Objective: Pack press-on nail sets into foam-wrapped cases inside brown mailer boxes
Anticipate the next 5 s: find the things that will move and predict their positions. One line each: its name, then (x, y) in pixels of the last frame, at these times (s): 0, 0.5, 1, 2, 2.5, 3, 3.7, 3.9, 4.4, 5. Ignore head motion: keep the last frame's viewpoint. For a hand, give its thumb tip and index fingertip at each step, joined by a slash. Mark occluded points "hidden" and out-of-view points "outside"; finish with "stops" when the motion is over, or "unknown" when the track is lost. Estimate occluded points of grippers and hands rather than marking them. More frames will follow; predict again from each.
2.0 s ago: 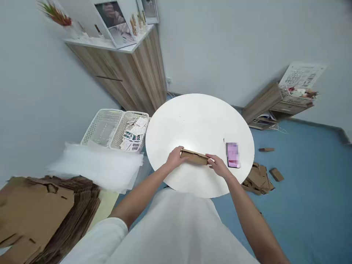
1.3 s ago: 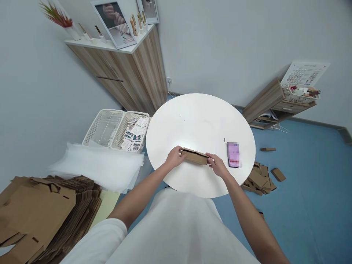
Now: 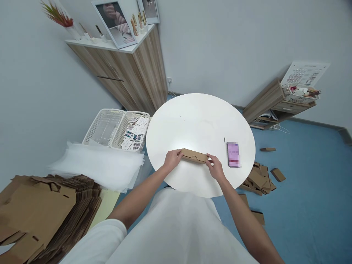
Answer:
brown cardboard mailer box: (194, 156) (194, 156) (194, 157) (192, 169) (199, 168) (199, 173) (228, 189) (235, 189) (258, 176) (258, 176)
left hand: (183, 154)/(184, 153) (183, 153)/(182, 155) (182, 155)/(184, 156) (189, 173)/(187, 172) (189, 174)/(188, 166) (187, 177)/(188, 169) (253, 195)/(251, 185) (267, 197)/(263, 186) (277, 202)/(273, 189) (196, 182)/(196, 176)
right hand: (207, 161)/(207, 154) (207, 161)/(206, 154) (206, 162)/(206, 155) (210, 179)/(211, 174) (210, 182)/(211, 175) (206, 188)/(210, 181) (276, 212)/(273, 207) (287, 211)/(284, 207) (280, 209)/(280, 205) (214, 187)/(211, 184)

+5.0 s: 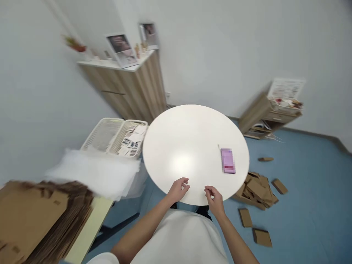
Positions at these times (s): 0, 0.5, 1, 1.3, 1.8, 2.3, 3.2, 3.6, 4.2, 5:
card of teal press-on nails: hidden hidden hidden hidden (124, 144) (124, 144) (124, 144) (124, 142) (123, 142) (134, 143)
left hand: (189, 187)/(190, 181) (157, 196)/(156, 191) unknown
right hand: (207, 191)/(205, 189) (172, 187)/(170, 189) (165, 177)/(165, 178) (146, 169)/(147, 170) (116, 156)/(118, 157) (103, 151)/(101, 148) (103, 149)/(103, 144) (127, 145)/(127, 139) (128, 142)/(130, 136) (136, 144)/(140, 145)

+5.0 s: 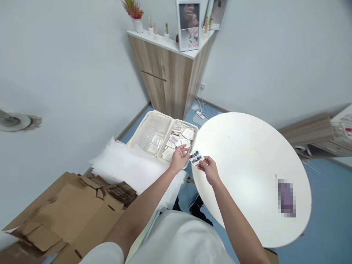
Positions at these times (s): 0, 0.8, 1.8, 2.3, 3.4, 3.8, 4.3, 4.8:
card of teal press-on nails: (196, 158) (258, 207) (255, 203) (258, 213) (250, 204) (225, 183) (203, 165) (203, 165)
left hand: (190, 155)/(187, 147) (256, 200)/(251, 194) (250, 203)/(247, 201) (255, 210)/(250, 211) (249, 215)/(247, 195) (222, 190)/(221, 177) (199, 171)/(199, 160) (198, 173)/(198, 161)
right hand: (201, 161)/(202, 161) (264, 220)/(262, 200) (266, 212)/(260, 203) (269, 212)/(261, 203) (255, 216)/(255, 198) (231, 193)/(231, 180) (206, 172)/(208, 161) (205, 173)/(210, 163)

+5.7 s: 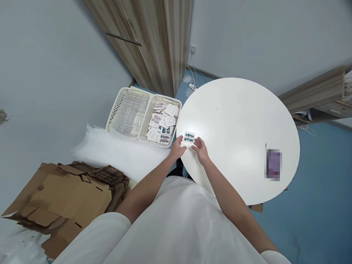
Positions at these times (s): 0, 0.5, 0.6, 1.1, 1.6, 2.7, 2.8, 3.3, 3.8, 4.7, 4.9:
clear hinged plastic case: hidden hidden hidden hidden hidden (139, 113) (139, 113) (125, 118) (149, 166) (234, 183) (244, 184)
left hand: (185, 148)/(182, 136) (185, 161)/(181, 152) (185, 166)/(181, 157) (162, 180)/(159, 172) (129, 176)/(128, 166) (140, 116)/(135, 108) (139, 117)/(135, 108) (125, 119)/(118, 113) (141, 166)/(144, 161) (229, 203)/(228, 170) (240, 199)/(242, 174)
right hand: (192, 147)/(198, 137) (205, 163)/(204, 154) (206, 166)/(205, 159) (185, 175)/(184, 168) (148, 167)/(149, 156) (143, 111)/(143, 111) (143, 111)/(143, 111) (129, 114)/(131, 111) (155, 158)/(157, 153) (246, 191)/(243, 178) (256, 191)/(251, 178)

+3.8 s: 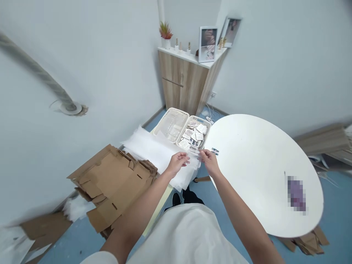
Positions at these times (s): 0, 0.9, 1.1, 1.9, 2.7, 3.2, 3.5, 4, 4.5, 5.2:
clear hinged plastic case: (193, 158) (262, 190) (272, 194) (272, 193) (274, 190) (274, 196) (278, 197) (279, 194) (268, 195) (257, 191)
left hand: (189, 157)/(188, 155) (260, 208)/(256, 177) (270, 207)/(269, 184) (269, 204)/(270, 184) (272, 196)/(265, 183) (274, 207)/(268, 185) (280, 209)/(275, 187) (273, 198)/(267, 186) (260, 200)/(259, 196) (249, 196)/(248, 193)
right hand: (201, 151)/(198, 151) (276, 197)/(270, 189) (284, 201)/(277, 192) (276, 208)/(277, 195) (284, 198)/(280, 190) (280, 210)/(277, 189) (282, 210)/(280, 191) (287, 205)/(283, 187) (283, 190)/(268, 187) (266, 199)/(261, 193)

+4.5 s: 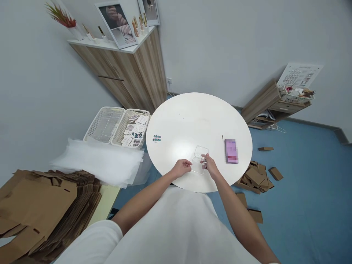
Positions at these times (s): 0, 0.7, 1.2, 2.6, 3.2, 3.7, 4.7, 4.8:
card of teal press-on nails: (157, 138) (157, 138) (157, 138) (157, 138) (157, 138) (158, 139) (196, 159) (197, 159)
clear hinged plastic case: (199, 162) (197, 161) (198, 157) (196, 153) (196, 153) (196, 153) (197, 156) (198, 156)
left hand: (191, 169)/(192, 166) (190, 169)/(190, 166) (192, 170)/(191, 162) (154, 146)/(153, 137) (154, 143)/(156, 135) (155, 145)/(157, 135) (192, 166)/(194, 155) (193, 166)/(194, 155)
right hand: (208, 154)/(201, 156) (202, 166)/(202, 162) (202, 166)/(203, 162) (167, 150)/(168, 144) (161, 144)/(163, 136) (162, 145)/(164, 136) (200, 167)/(201, 156) (201, 166)/(202, 156)

